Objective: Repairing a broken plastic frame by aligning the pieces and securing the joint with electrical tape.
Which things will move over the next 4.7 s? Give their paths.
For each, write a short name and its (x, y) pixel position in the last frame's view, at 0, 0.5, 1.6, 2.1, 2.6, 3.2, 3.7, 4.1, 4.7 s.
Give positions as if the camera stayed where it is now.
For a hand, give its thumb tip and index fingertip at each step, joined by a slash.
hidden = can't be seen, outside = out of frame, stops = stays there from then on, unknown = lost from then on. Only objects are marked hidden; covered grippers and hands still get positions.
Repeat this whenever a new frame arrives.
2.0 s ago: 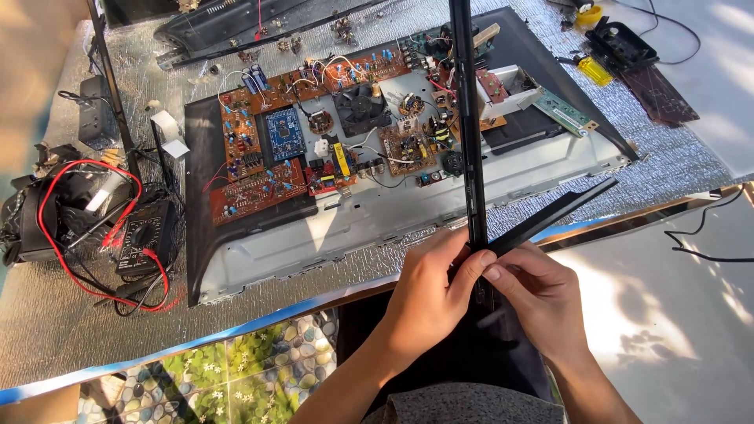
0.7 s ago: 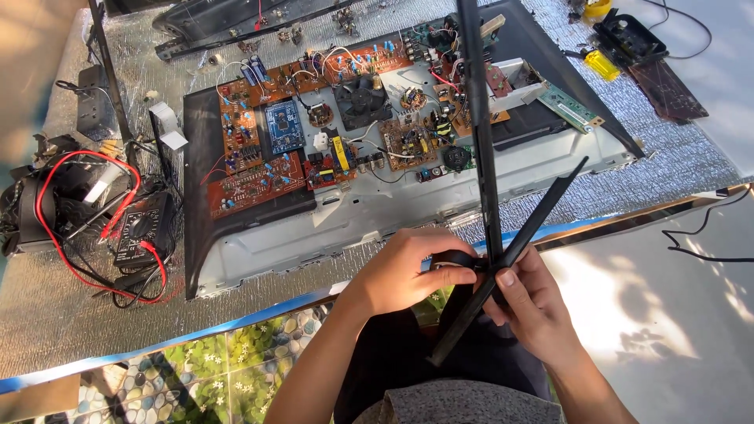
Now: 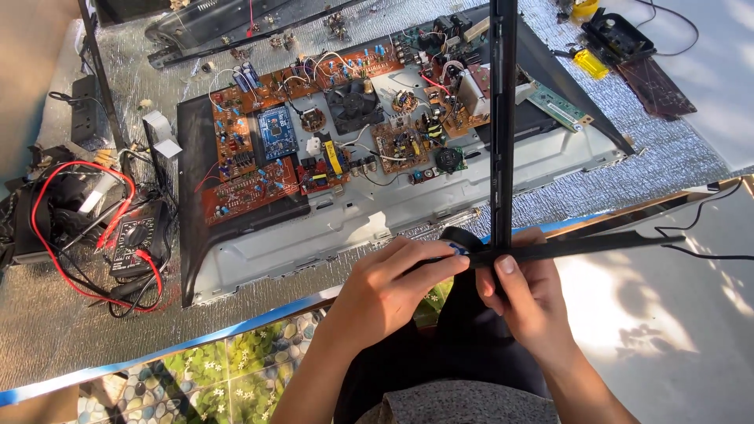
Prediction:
black plastic cross-shaped frame: (502, 188) (500, 188) (495, 183) (508, 186) (502, 189) (393, 202) (393, 205) (403, 199) (367, 178)
roll of black electrical tape: (461, 243) (458, 242) (463, 296) (465, 290) (467, 285) (452, 228) (475, 220) (480, 242) hidden
left hand: (439, 266)/(462, 263) (435, 260)/(466, 263) (435, 275)/(474, 290) (503, 339)/(500, 336) (464, 298)/(450, 246) (447, 259)/(442, 207) (469, 246)/(472, 198) (439, 225)/(455, 177) (465, 243)/(445, 241)
right hand: (500, 259)/(501, 261) (505, 264)/(499, 262) (505, 263)/(493, 259) (516, 260)/(499, 249) (510, 259)/(504, 245) (479, 291)/(461, 279) (477, 285)/(460, 262) (493, 284)/(485, 257) (483, 280)/(486, 263)

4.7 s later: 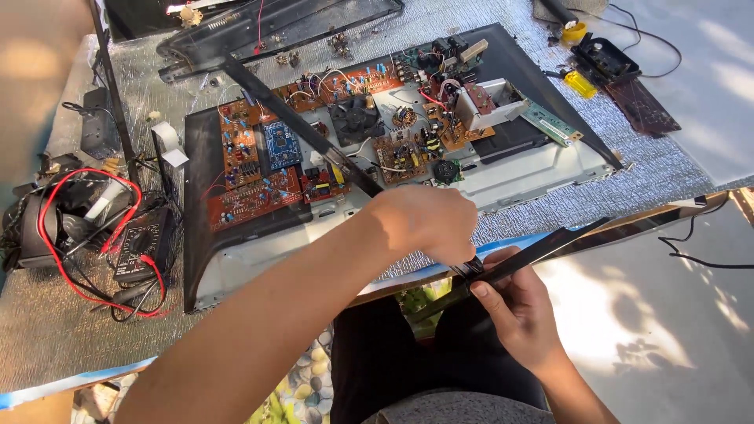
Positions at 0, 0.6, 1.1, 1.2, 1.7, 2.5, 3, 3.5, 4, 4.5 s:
black plastic cross-shaped frame: (368, 185) (403, 173) (462, 181) (453, 171) (484, 174) (480, 183) (440, 197) (411, 202) (396, 207) (471, 189)
roll of black electrical tape: hidden hidden hidden (503, 257) hidden hidden hidden (490, 225) (487, 232) (511, 227)
left hand: (461, 247)/(442, 245) (505, 236)/(495, 223) (528, 288)/(511, 260) (521, 275)/(508, 238) (512, 321)/(510, 315) (465, 272)/(462, 252) (471, 261)/(475, 254) (474, 238)/(486, 239) (464, 245)/(471, 210) (401, 306)/(422, 251)
right hand: (479, 284)/(482, 268) (500, 270)/(498, 260) (496, 255)/(494, 245) (498, 253)/(495, 246) (522, 239)/(520, 252) (511, 249)/(500, 244) (499, 265)/(483, 251) (494, 268)/(471, 245) (489, 266)/(470, 238) (487, 250)/(477, 241)

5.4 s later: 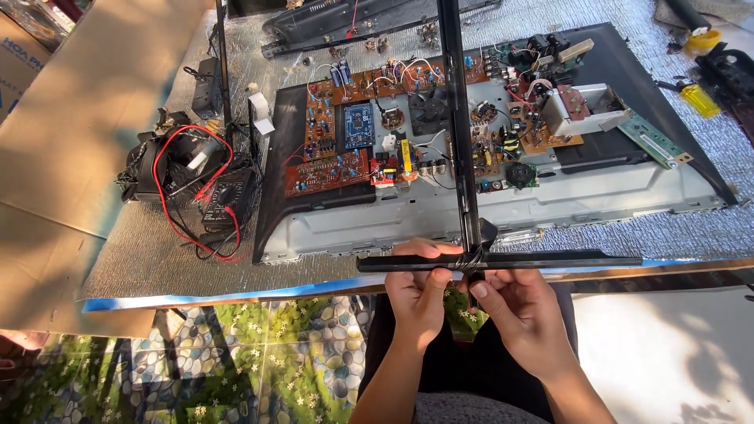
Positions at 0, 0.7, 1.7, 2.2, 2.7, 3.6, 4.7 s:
black plastic cross-shaped frame: (467, 194) (510, 197) (531, 209) (551, 209) (665, 223) (597, 251) (625, 259)
roll of black electrical tape: (483, 233) (501, 227) (506, 289) (521, 290) (511, 261) (499, 292) (549, 300)
left hand: (441, 272)/(437, 258) (469, 270)/(463, 253) (469, 282)/(479, 275) (471, 282)/(477, 270) (503, 296)/(493, 278) (468, 281)/(472, 278) (502, 286)/(493, 281)
right hand: (481, 291)/(484, 283) (492, 273)/(493, 271) (613, 280)/(525, 256) (525, 313)/(535, 288) (503, 268)/(533, 283) (538, 317)/(525, 297) (544, 324)/(554, 319)

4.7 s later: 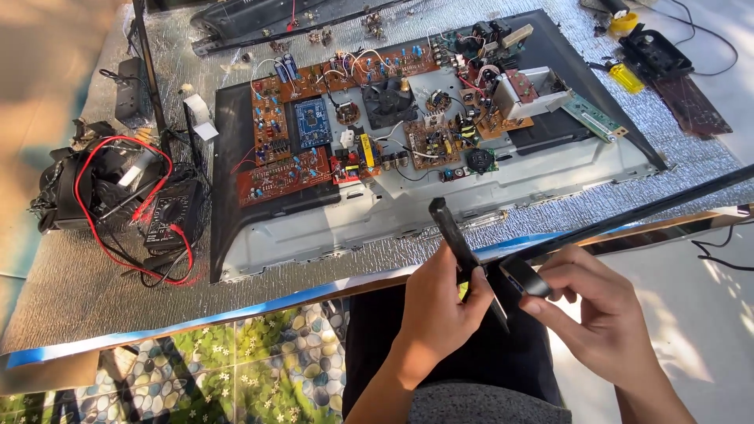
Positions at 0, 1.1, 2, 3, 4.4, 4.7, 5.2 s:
black plastic cross-shaped frame: (589, 231) (559, 234) (604, 233) (529, 222) (533, 215) (540, 215) (559, 224)
roll of black electrical tape: (524, 279) (496, 285) (487, 249) (500, 271) (516, 307) (532, 314) (574, 316)
left hand: (478, 272)/(469, 268) (449, 263)/(451, 262) (473, 288)/(466, 270) (451, 267)/(455, 269) (465, 287)/(478, 278) (468, 288)/(484, 279) (487, 282)/(495, 272)
right hand: (523, 304)/(532, 297) (482, 296)/(483, 292) (474, 264)/(515, 275) (492, 281)/(480, 251) (489, 347)/(516, 326) (533, 328)/(530, 315) (576, 333)/(568, 311)

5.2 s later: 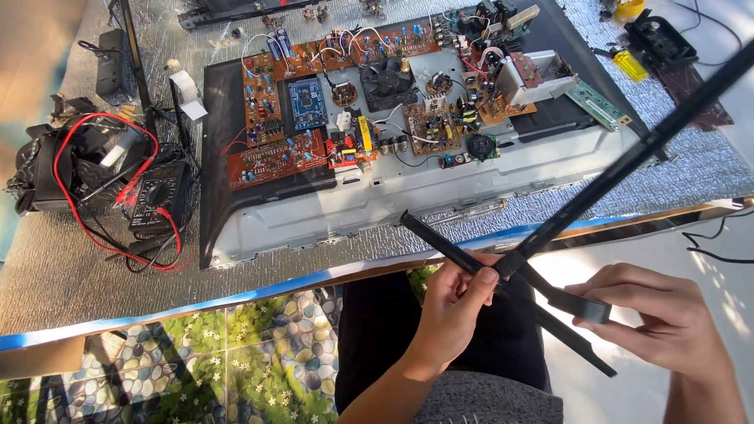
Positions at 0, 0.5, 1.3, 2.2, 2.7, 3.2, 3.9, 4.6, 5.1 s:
black plastic cross-shaped frame: (568, 213) (519, 300) (579, 233) (548, 203) (493, 185) (455, 175) (496, 185) (482, 194) (431, 172)
roll of black electrical tape: (578, 306) (520, 262) (501, 268) (535, 265) (524, 268) (535, 305) (533, 241) (498, 270) (483, 278)
left hand: (491, 271)/(500, 261) (523, 305)/(517, 274) (478, 275)/(478, 271) (440, 294)/(394, 283) (509, 254)/(484, 265) (480, 224)/(455, 241) (499, 246)/(480, 249) (483, 262)/(475, 254) (462, 231)/(438, 231)
right hand: (580, 324)/(572, 301) (524, 280)/(529, 270) (579, 268)/(584, 234) (540, 291)/(542, 289) (527, 311)/(536, 296) (545, 327)/(529, 331) (510, 262)/(538, 255) (549, 277)/(492, 245) (488, 287)/(488, 295)

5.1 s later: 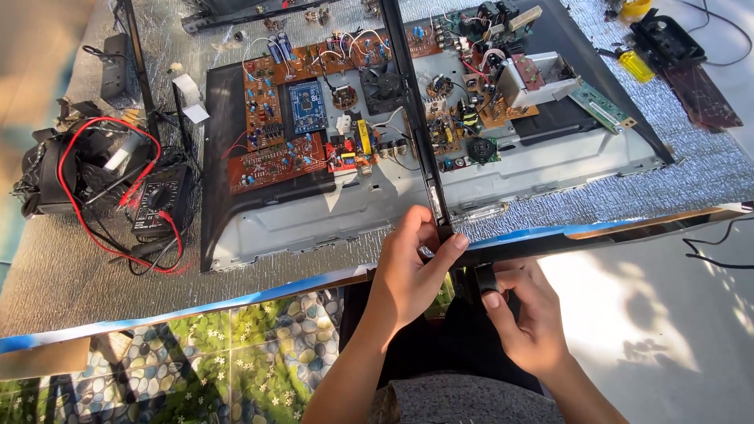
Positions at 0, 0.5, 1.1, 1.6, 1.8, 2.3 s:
black plastic cross-shaped frame: (431, 177) (456, 182) (472, 198) (401, 179) (389, 183) (383, 182)
roll of black electrical tape: (484, 284) (500, 301) (510, 309) (508, 256) (507, 260) (527, 286)
left hand: (463, 237)/(439, 237) (471, 237)/(449, 232) (481, 265)/(465, 247) (456, 235)/(428, 243) (455, 230)/(439, 235) (458, 234)/(440, 240)
right hand: (490, 294)/(490, 301) (491, 334)/(508, 319) (512, 246)/(491, 245) (496, 264)/(509, 261) (496, 270)/(504, 270) (519, 307)/(525, 308)

